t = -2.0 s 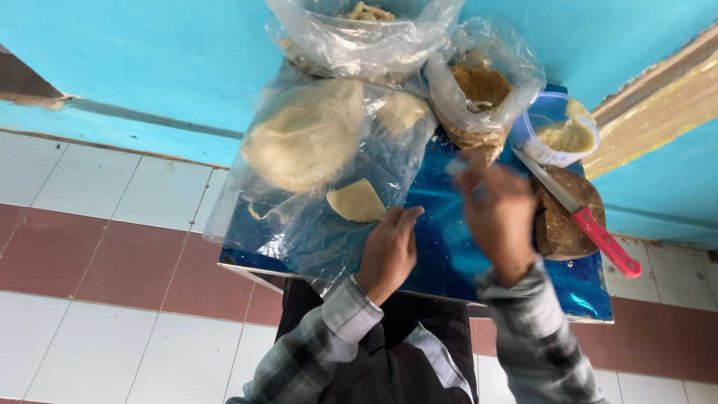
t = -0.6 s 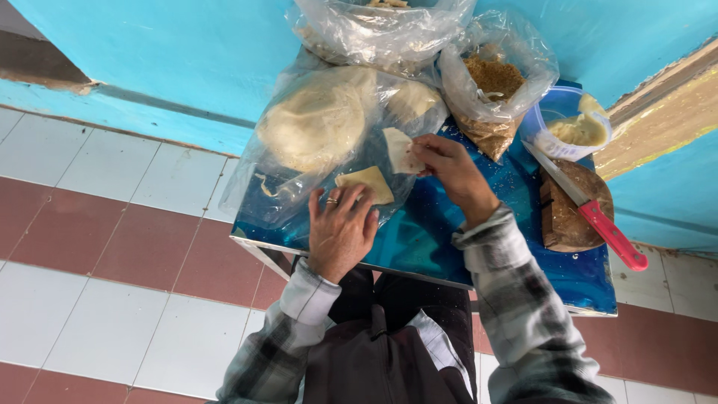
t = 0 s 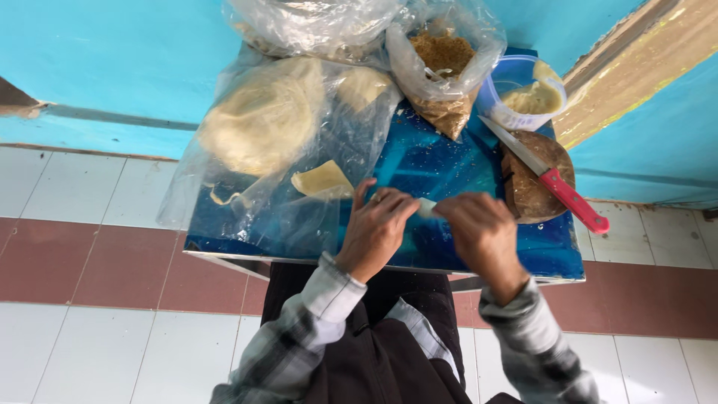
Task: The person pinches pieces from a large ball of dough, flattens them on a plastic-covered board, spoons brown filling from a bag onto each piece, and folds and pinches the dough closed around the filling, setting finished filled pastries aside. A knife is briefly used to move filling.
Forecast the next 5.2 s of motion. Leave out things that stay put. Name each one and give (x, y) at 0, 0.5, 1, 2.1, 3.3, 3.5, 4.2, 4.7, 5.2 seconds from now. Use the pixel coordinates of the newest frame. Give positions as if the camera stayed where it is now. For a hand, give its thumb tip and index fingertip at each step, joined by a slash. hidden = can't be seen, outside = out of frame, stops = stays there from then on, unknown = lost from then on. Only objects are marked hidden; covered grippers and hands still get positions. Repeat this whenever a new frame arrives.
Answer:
thin triangular dough wrapper: (426, 208) (423, 229) (423, 229) (410, 246) (412, 224) (413, 225) (418, 224) stops
left hand: (405, 210)/(413, 205) (402, 258)/(404, 237) (407, 264)/(407, 242) (396, 224)/(398, 228) (395, 249)/(399, 233) (397, 250)/(399, 236) (401, 251)/(403, 236) stops
right hand: (449, 219)/(438, 209) (515, 151)/(523, 139) (499, 124)/(518, 119) (464, 238)/(461, 196) (438, 227)/(414, 202) (447, 230)/(420, 207) (454, 214)/(423, 202) (476, 221)/(451, 213) (454, 76)/(464, 74)

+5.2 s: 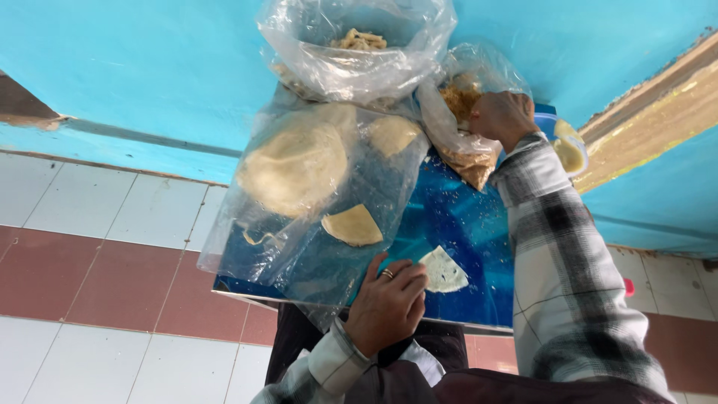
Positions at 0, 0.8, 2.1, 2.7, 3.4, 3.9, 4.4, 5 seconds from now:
thin triangular dough wrapper: (442, 272) (442, 272) (436, 268) (437, 268) (434, 270) (432, 270) (434, 264) (433, 259)
small pale plastic spoon: (477, 119) (487, 107) (447, 272) (451, 268) (464, 121) stops
left hand: (421, 296)/(424, 282) (420, 294)/(424, 281) (420, 276)/(424, 253) (425, 277)/(424, 258) (411, 273)/(413, 265) (410, 272)/(404, 272) (430, 284)/(431, 265) (416, 271)/(424, 267)
right hand: (473, 123)/(481, 122) (514, 107)/(510, 105) (478, 279)/(468, 267) (486, 280)/(476, 267) (495, 108)/(496, 91) (452, 279)/(460, 273) (441, 283)/(452, 269) (438, 277)/(435, 267)

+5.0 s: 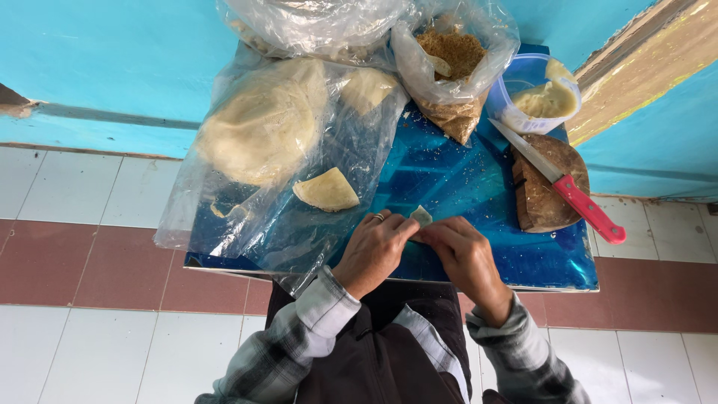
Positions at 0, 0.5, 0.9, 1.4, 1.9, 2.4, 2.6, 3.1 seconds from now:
left hand: (404, 235)/(412, 230) (411, 224)/(408, 216) (412, 228)/(410, 225) (413, 231)/(412, 224) (414, 219)/(413, 221) (410, 219)/(413, 215) (412, 214)/(410, 215) (403, 213)/(409, 209)
right hand: (427, 240)/(423, 229) (423, 243)/(424, 233) (421, 226)/(425, 219) (423, 229)/(423, 219) (426, 227)/(428, 219) (424, 223)/(427, 210) (423, 222)/(426, 212) (428, 214)/(427, 208)

